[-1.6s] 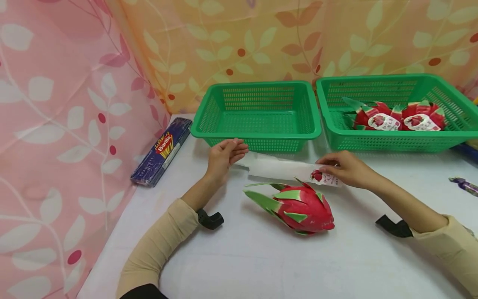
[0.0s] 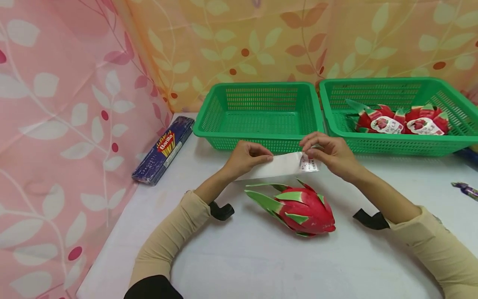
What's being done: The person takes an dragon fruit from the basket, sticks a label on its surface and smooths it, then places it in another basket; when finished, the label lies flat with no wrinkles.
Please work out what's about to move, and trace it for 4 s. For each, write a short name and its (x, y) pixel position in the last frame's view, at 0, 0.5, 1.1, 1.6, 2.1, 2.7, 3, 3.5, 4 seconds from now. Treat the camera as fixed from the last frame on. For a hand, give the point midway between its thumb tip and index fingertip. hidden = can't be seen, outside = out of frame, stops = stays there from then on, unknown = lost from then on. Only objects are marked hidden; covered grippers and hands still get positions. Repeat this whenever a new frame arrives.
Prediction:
red dragon fruit with green tips: (302, 210) (302, 210) (302, 210) (302, 210) (304, 211) (302, 208) (300, 207) (291, 204) (290, 203)
white printed fruit label: (308, 164) (308, 156) (306, 166) (318, 189) (326, 218) (321, 207) (318, 207) (305, 199) (303, 198)
glossy white label backing strip: (275, 166) (272, 169) (266, 163) stops
left hand: (272, 158) (274, 158) (296, 159) (306, 181) (312, 212) (310, 205) (310, 205) (293, 198) (292, 196)
right hand: (305, 152) (311, 143) (310, 155) (331, 186) (336, 214) (330, 200) (327, 201) (322, 203) (321, 204)

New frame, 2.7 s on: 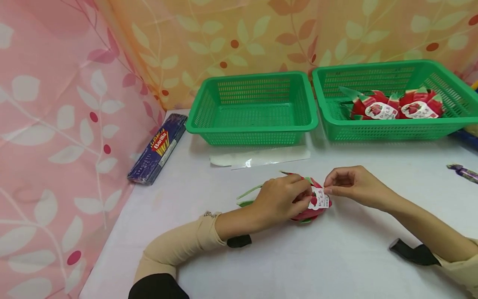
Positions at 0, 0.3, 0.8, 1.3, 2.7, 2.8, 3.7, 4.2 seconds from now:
red dragon fruit with green tips: (299, 200) (297, 199) (288, 197) (287, 197) (281, 197) (280, 196) (300, 177) (346, 102)
white printed fruit label: (317, 199) (314, 198) (301, 191) (299, 191) (290, 188) (290, 188) (312, 169) (365, 93)
left hand: (306, 197) (306, 198) (289, 191) (289, 189) (239, 140) (234, 138) (230, 133) (230, 133)
right hand: (326, 191) (323, 192) (318, 195) (317, 195) (274, 188) (274, 188) (297, 165) (352, 88)

